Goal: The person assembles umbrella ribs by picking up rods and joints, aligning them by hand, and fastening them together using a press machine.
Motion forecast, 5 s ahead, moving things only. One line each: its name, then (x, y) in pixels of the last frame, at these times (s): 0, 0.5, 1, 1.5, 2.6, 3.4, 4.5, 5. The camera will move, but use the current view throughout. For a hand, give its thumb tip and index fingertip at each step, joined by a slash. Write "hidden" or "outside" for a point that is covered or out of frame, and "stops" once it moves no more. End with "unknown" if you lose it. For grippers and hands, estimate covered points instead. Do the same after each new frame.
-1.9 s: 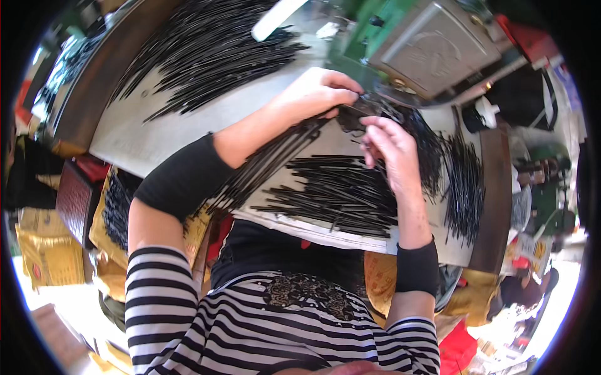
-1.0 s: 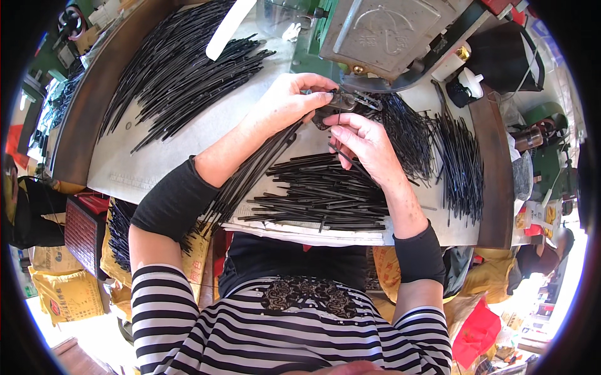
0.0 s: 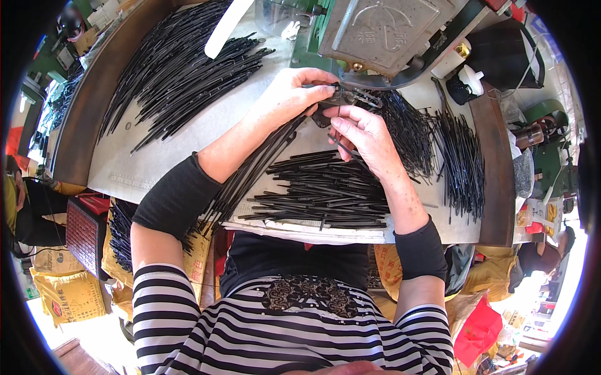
black folding umbrella rib: (268, 146) (268, 147) (267, 147) (284, 137) (338, 90) (342, 85) (337, 107) (350, 116)
short black strut with wire link: (345, 148) (346, 149) (345, 149) (347, 135) (352, 96) hidden hidden hidden
left hand: (332, 93)/(335, 84) (330, 93)/(334, 86) (335, 89)/(330, 103) (336, 113)/(328, 116) (323, 89)/(318, 100) (326, 82)/(324, 91) (332, 93)/(316, 105) (263, 106)/(263, 100)
right hand: (337, 120)/(327, 116) (337, 120)/(328, 117) (336, 123)/(324, 121) (337, 128)/(330, 127) (374, 100)/(364, 94) (375, 94)/(365, 89) (348, 121)/(349, 109) (350, 121)/(348, 113)

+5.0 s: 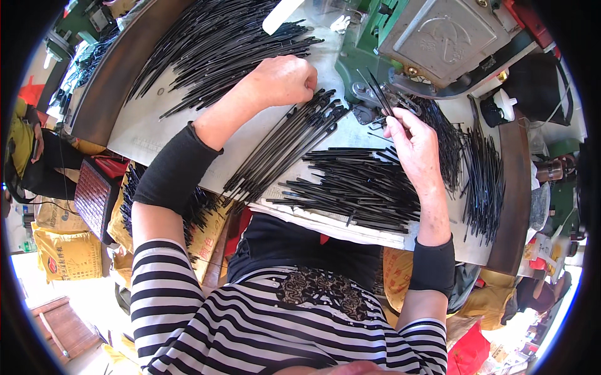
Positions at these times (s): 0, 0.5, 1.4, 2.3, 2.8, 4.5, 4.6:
black folding umbrella rib: (391, 117) (385, 148) (377, 147) (378, 147) (375, 148) (378, 154) (378, 154)
thin black tipped rod: hidden hidden (286, 151) (296, 147) (297, 148) (336, 148) (338, 148)
left hand: (305, 92)/(306, 87) (354, 79)/(347, 81) (369, 85)/(373, 85) (380, 87)/(383, 83) (383, 87)/(383, 85) (383, 90)/(376, 105) (384, 90)/(376, 105)
right hand: (391, 122)/(389, 114) (379, 133)/(370, 125) (372, 135)/(367, 126) (374, 131)/(369, 121) (374, 129)/(368, 121) (380, 109)/(373, 108) (380, 109)/(373, 107)

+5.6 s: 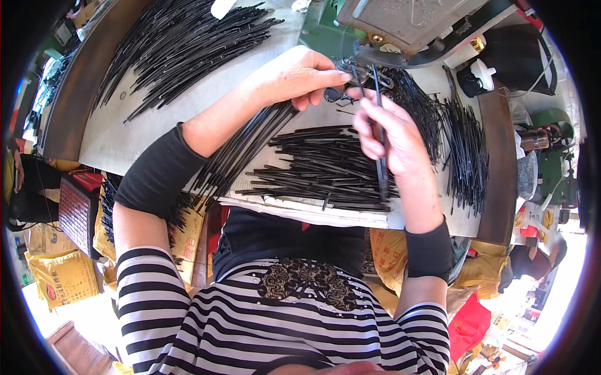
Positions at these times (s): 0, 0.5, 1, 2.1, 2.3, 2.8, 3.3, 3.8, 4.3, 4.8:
black folding umbrella rib: (381, 136) (468, 160) hidden hidden hidden hidden hidden hidden hidden hidden
short black strut: hidden hidden (336, 120) (314, 96) (331, 100) (318, 103) (308, 95) (312, 77) (365, 74) (375, 115)
thin black wire link: hidden hidden hidden (388, 124) (366, 106) (349, 96) (350, 92) (346, 80) hidden hidden
left hand: (349, 78)/(335, 92) (323, 129)/(317, 123) (320, 124)/(317, 117) (331, 106)/(336, 105) (335, 95)/(345, 103) (335, 81)/(336, 95) (335, 77)/(333, 93) (341, 62)/(341, 78) (350, 68)/(352, 83) (238, 70)/(233, 66)
right hand: (372, 99)/(354, 98) (479, 134)/(486, 126) (398, 119)/(399, 115) (400, 127)/(397, 125) (389, 118)/(383, 114) (361, 107)/(350, 100) (364, 104)/(354, 99) (368, 93)/(359, 87) (389, 85)/(380, 74) (395, 83)/(384, 80)

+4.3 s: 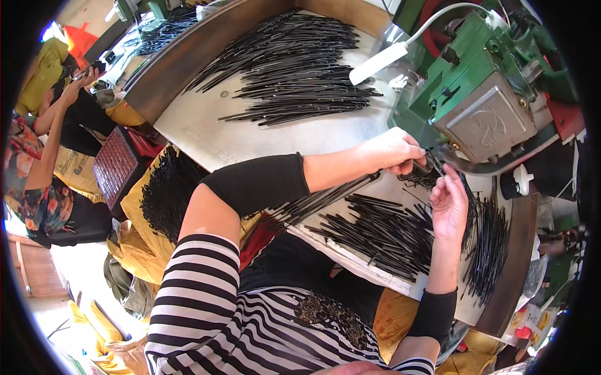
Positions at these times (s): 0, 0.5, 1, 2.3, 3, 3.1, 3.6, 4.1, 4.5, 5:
short black strut: (434, 163) (430, 198) (429, 199) (415, 205) (418, 211) (416, 211) (422, 195) (427, 173) (431, 155) hidden
black folding umbrella rib: hidden hidden hidden (354, 177) (354, 175) (353, 176) (371, 181) (403, 163) (423, 147) (425, 146)
left hand: (426, 156)/(422, 168) (339, 123)/(335, 117) (334, 112)/(331, 107) (422, 151)/(423, 148) (425, 149)/(417, 152) (424, 150)/(414, 155) (414, 173)/(400, 176) (414, 167)/(401, 171) (414, 139)/(405, 148) (417, 139)/(406, 145)
right hand: (448, 177)/(443, 166) (453, 176)/(445, 172) (441, 175)/(432, 172) (418, 177)/(409, 168) (418, 175)/(408, 168) (418, 175)/(407, 169) (421, 175)/(414, 173) (442, 174)/(434, 169) (452, 166)/(444, 160) (452, 166)/(445, 160)

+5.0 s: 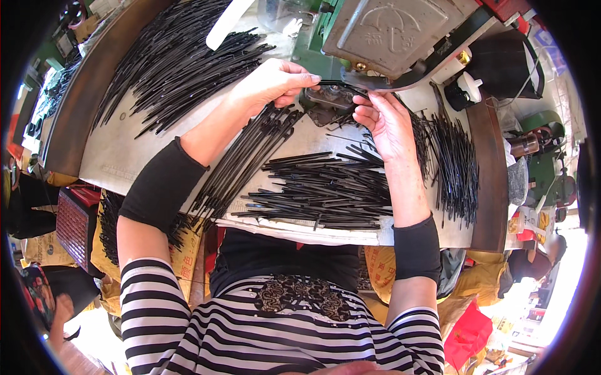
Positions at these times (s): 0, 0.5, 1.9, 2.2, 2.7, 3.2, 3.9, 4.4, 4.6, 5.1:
black folding umbrella rib: (336, 82) (343, 86) (333, 158) (332, 155) (336, 150) (339, 151) (344, 161) (343, 157) (347, 156) (339, 153)
thin black tipped rod: hidden hidden (246, 161) (253, 158) (260, 152) (260, 152) (295, 157) stops
left hand: (322, 78)/(313, 89) (325, 81)/(316, 90) (319, 97)/(321, 94) (324, 93)/(328, 90) (332, 87)/(335, 83) (333, 87)/(326, 93) (339, 93)/(333, 111) stops
right hand: (377, 93)/(366, 90) (383, 94)/(375, 87) (332, 144)/(322, 129) (331, 139)/(322, 124) (338, 128)/(327, 116) (340, 122)/(331, 117) (341, 113)/(334, 110) (340, 111)/(334, 109) (341, 112)/(336, 110) (337, 108)/(332, 107)

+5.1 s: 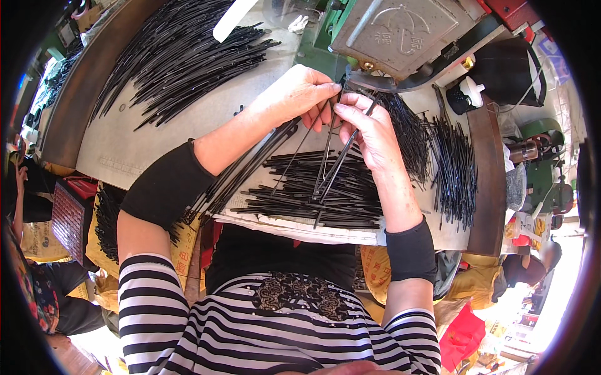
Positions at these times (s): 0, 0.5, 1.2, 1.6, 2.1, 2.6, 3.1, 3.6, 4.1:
black folding umbrella rib: (342, 152) (345, 152) (364, 156) (471, 159) hidden hidden hidden hidden hidden
thin black tipped rod: (298, 150) (301, 150) (353, 151) hidden hidden hidden hidden hidden hidden
left hand: (344, 88)/(334, 111) (342, 89)/(333, 110) (347, 103)/(338, 113) (318, 128)/(313, 131) (308, 153)/(308, 143) (325, 144)/(321, 139) (325, 149)/(321, 143) (323, 151)/(316, 146) (319, 139)/(322, 131)
right hand: (343, 107)/(337, 106) (343, 104)/(337, 104) (352, 120)/(341, 123) (473, 143)/(458, 147) (435, 153)/(436, 146) (364, 162)/(364, 159) (362, 141)/(363, 136) (371, 150)/(370, 144) (378, 142)/(373, 129)

